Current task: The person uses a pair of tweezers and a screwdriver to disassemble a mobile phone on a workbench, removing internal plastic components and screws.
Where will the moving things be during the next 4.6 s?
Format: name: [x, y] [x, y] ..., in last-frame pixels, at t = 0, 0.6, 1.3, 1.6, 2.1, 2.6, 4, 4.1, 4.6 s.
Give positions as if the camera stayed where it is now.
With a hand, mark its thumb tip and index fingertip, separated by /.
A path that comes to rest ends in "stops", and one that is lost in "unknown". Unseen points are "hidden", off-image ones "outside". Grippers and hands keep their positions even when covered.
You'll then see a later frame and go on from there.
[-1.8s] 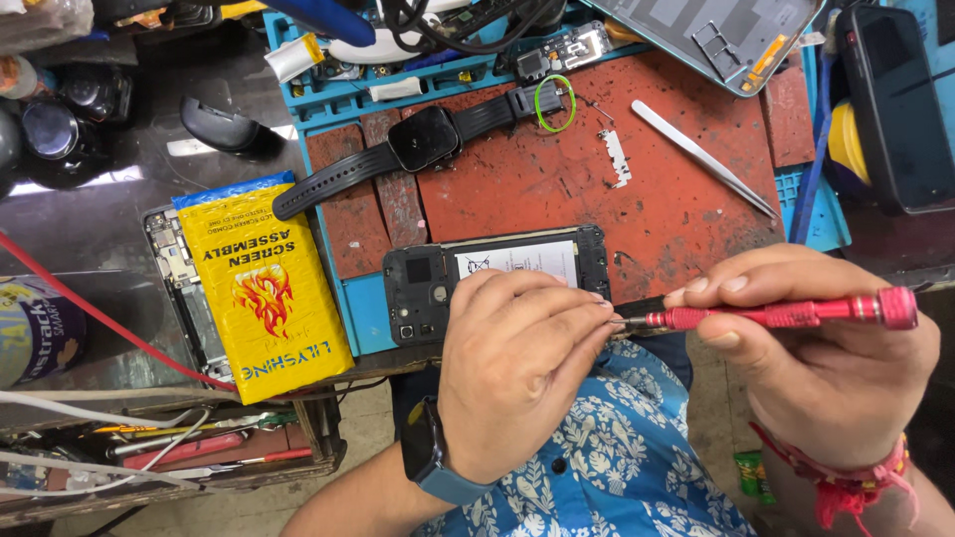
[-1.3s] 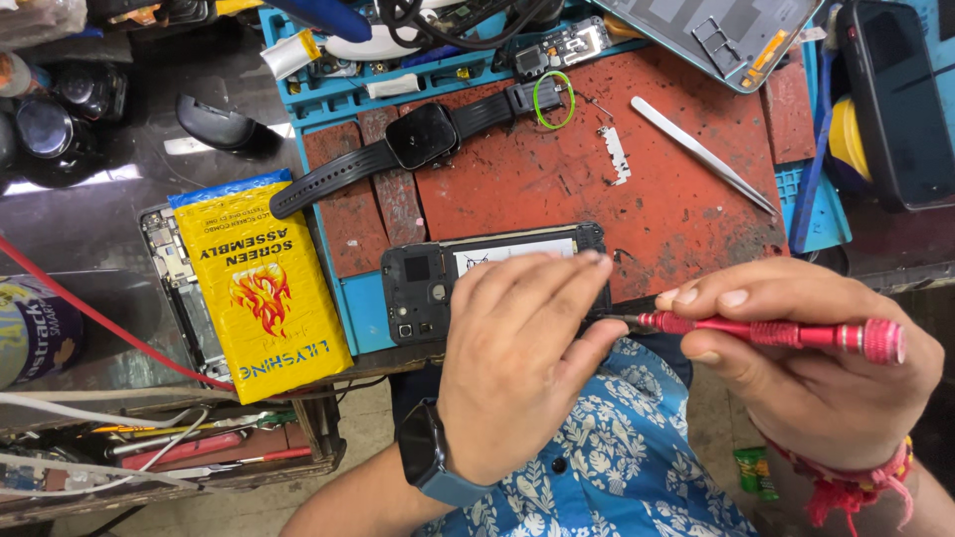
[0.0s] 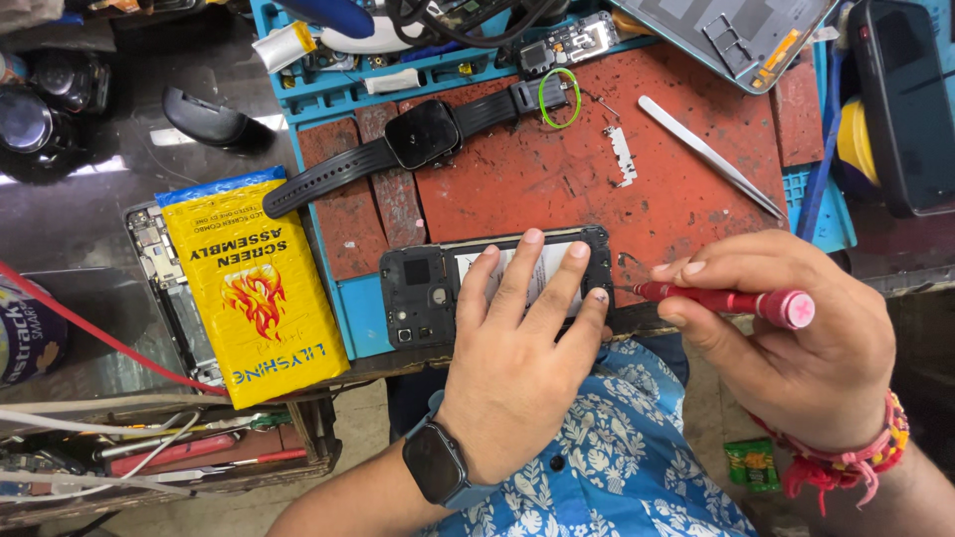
red precision screwdriver: [724, 300] [674, 287] [647, 271] [647, 277] [625, 274] [671, 270] [762, 234] [752, 227] [760, 268]
left hand: [588, 339]/[594, 294] [580, 344]/[594, 295] [590, 326]/[595, 280] [591, 329]/[594, 283] [582, 337]/[594, 297] [583, 334]/[592, 293] [586, 329]/[596, 289] [588, 328]/[597, 289] [594, 314]/[586, 279]
right hand: [668, 306]/[698, 269] [660, 328]/[670, 281] [641, 327]/[632, 264] [636, 317]/[639, 253] [641, 319]/[658, 274] [654, 307]/[660, 208] [771, 237]/[750, 215] [760, 224]/[745, 210] [787, 273]/[748, 254]

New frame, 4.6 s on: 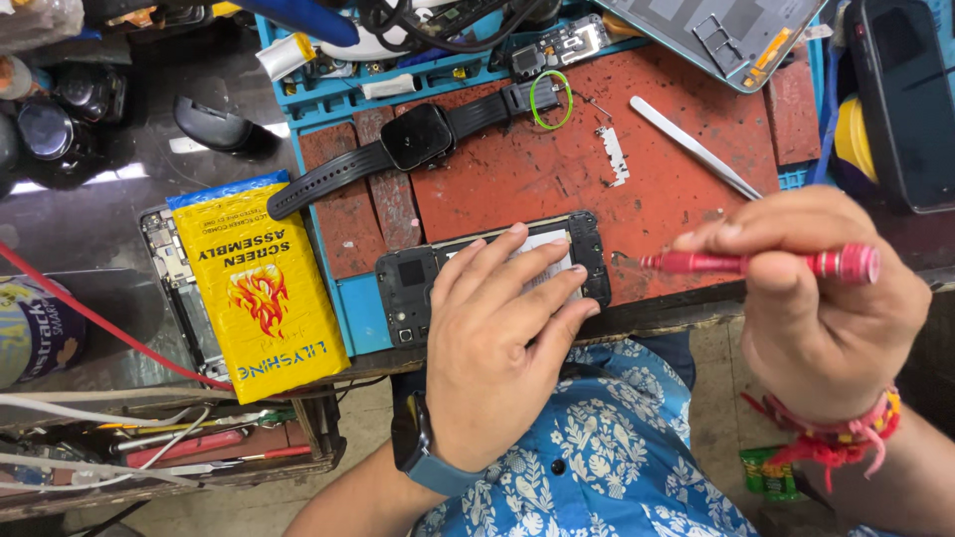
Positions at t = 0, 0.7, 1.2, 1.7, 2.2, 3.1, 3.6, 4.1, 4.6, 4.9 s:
red precision screwdriver: [746, 263] [718, 319] [716, 322] [731, 330] [708, 331] [642, 313] hidden hidden hidden [713, 251]
left hand: [587, 310]/[578, 276] [583, 314]/[582, 298] [581, 316]/[577, 298] [579, 300]/[560, 228] [587, 300]/[569, 234] [558, 335]/[596, 300] stops
right hand: [770, 266]/[735, 249] [724, 332]/[697, 293] [716, 333]/[695, 298] [709, 328]/[710, 302] [666, 343]/[682, 301] [667, 370]/[669, 329] [647, 369]/[642, 310] [660, 376]/[660, 331] [667, 369]/[657, 325] [689, 278]/[704, 223]

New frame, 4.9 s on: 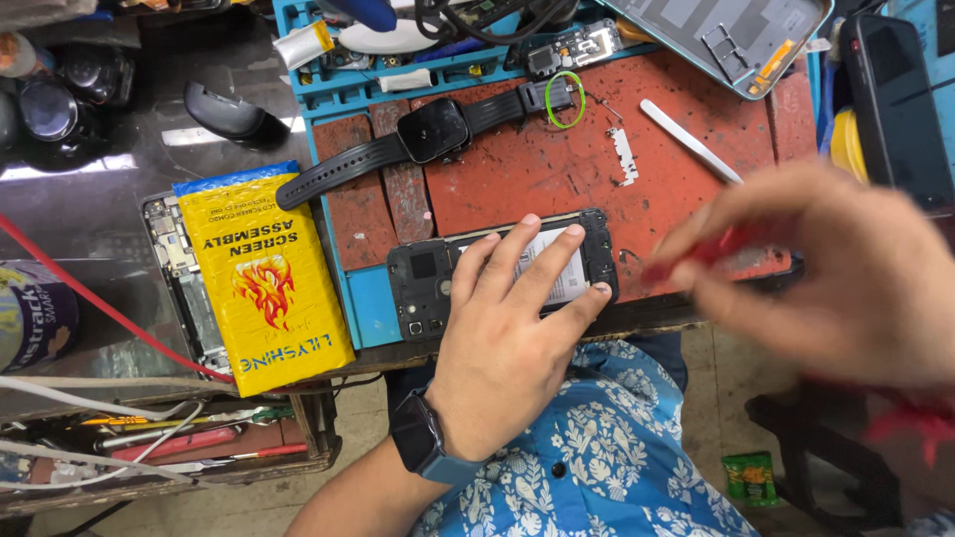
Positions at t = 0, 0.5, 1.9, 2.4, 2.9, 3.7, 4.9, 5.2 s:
red precision screwdriver: [719, 248] [731, 151] [723, 281] [719, 284] [709, 247] [629, 268] [609, 250] [610, 259]
left hand: [570, 328]/[600, 294] [575, 325]/[598, 295] [579, 304]/[581, 284] [584, 301]/[569, 262] [577, 296]/[550, 226] [575, 302]/[563, 282] [546, 321]/[545, 311] [545, 331]/[550, 312]
right hand: [695, 274]/[712, 220] [700, 156]/[770, 99] [693, 292]/[772, 234] [685, 295]/[762, 241] [678, 258]/[737, 209] [644, 298]/[652, 273] [613, 295]/[610, 238] [608, 289]/[619, 242]

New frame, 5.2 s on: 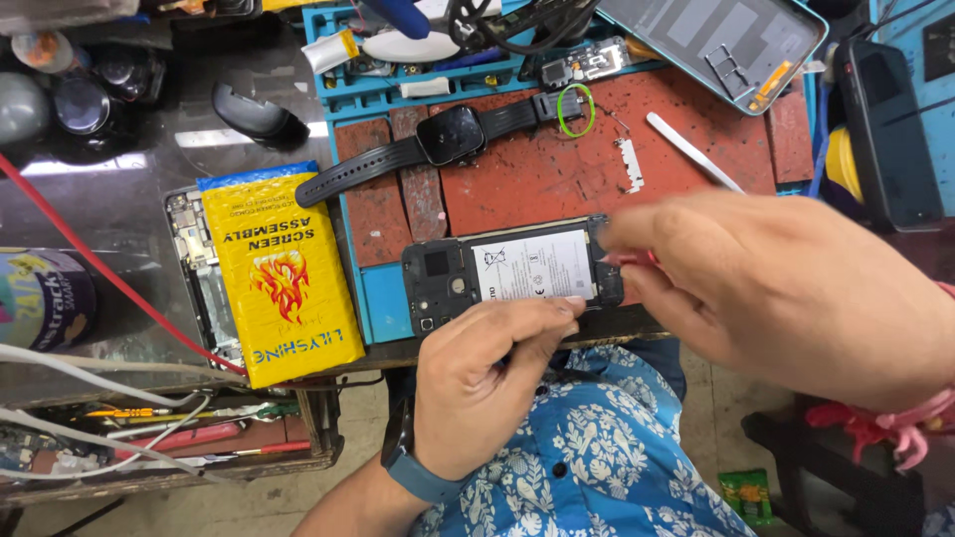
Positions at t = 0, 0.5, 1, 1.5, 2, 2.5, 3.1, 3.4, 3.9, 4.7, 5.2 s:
red precision screwdriver: [630, 258] [636, 264] [640, 290] [644, 318] [639, 319] [660, 314] [650, 307] [658, 326] [646, 317] [626, 303] [634, 309]
left hand: [563, 326]/[569, 308] [561, 332]/[547, 286] [572, 330]/[555, 277] [573, 330]/[550, 262] [576, 331]/[552, 263] [585, 329]/[557, 246] [560, 335]/[585, 243] [569, 325]/[574, 235] [571, 321]/[566, 233] stops
right hand: [627, 287]/[640, 241] [633, 301]/[649, 254] [632, 305]/[631, 251] [650, 345]/[688, 327] [643, 350]/[686, 319] [652, 343]/[703, 313] [650, 341]/[681, 310] [687, 374]/[662, 341] [667, 370]/[653, 318] [662, 365]/[646, 304] [655, 365]/[649, 298]

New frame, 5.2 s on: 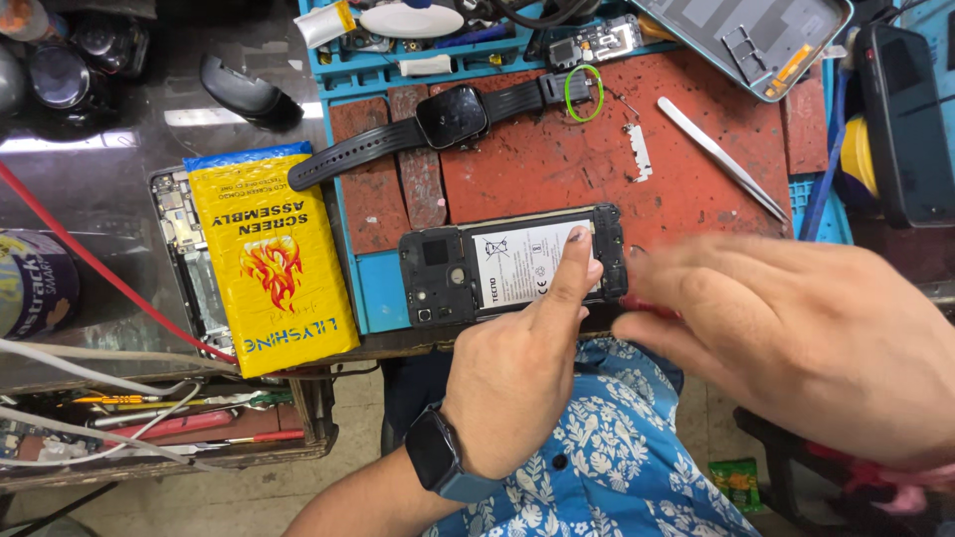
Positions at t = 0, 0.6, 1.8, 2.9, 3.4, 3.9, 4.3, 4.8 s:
red precision screwdriver: [642, 304] hidden [767, 139] [793, 143] [764, 279] [725, 296] [729, 223] [721, 204]
left hand: [572, 318]/[571, 227] [577, 316]/[572, 227] [578, 323]/[576, 239] [589, 318]/[587, 239] [618, 302]/[609, 260] [608, 298]/[605, 274] [613, 299]/[574, 214] [584, 329]/[605, 263]
right hand: [661, 362]/[658, 294] [666, 362]/[659, 304] [733, 147]/[802, 101] [764, 150]/[833, 97] [733, 292]/[799, 242] [713, 311]/[769, 270] [705, 236]/[756, 201] [684, 204]/[726, 187]

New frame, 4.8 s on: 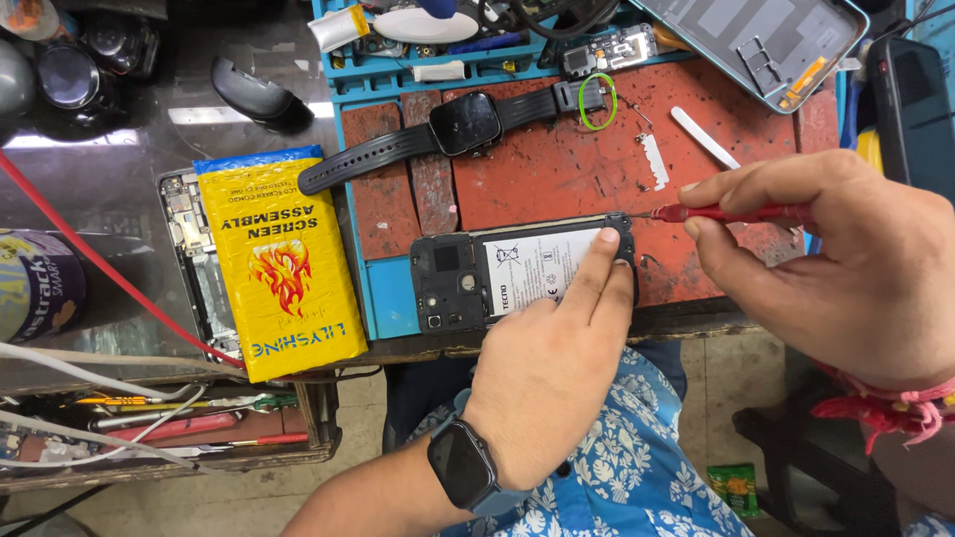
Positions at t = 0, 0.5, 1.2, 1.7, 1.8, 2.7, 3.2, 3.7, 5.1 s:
red precision screwdriver: [734, 215] [707, 217] [707, 192] [712, 194] [689, 197] [714, 197] [774, 139] [770, 263] [716, 292]
left hand: [593, 336]/[614, 270] [592, 335]/[611, 271] [593, 337]/[613, 273] [594, 336]/[612, 269] [594, 335]/[610, 271] [590, 335]/[610, 270] [592, 337]/[609, 273] [626, 294]/[615, 241] [626, 298]/[618, 265]
right hand: [697, 214]/[740, 198] [676, 236]/[685, 206] [670, 225]/[686, 174] [669, 229]/[684, 169] [674, 230]/[678, 177] [695, 216]/[697, 168] [739, 145]/[780, 95] [735, 273]/[768, 228] [712, 299]/[715, 295]

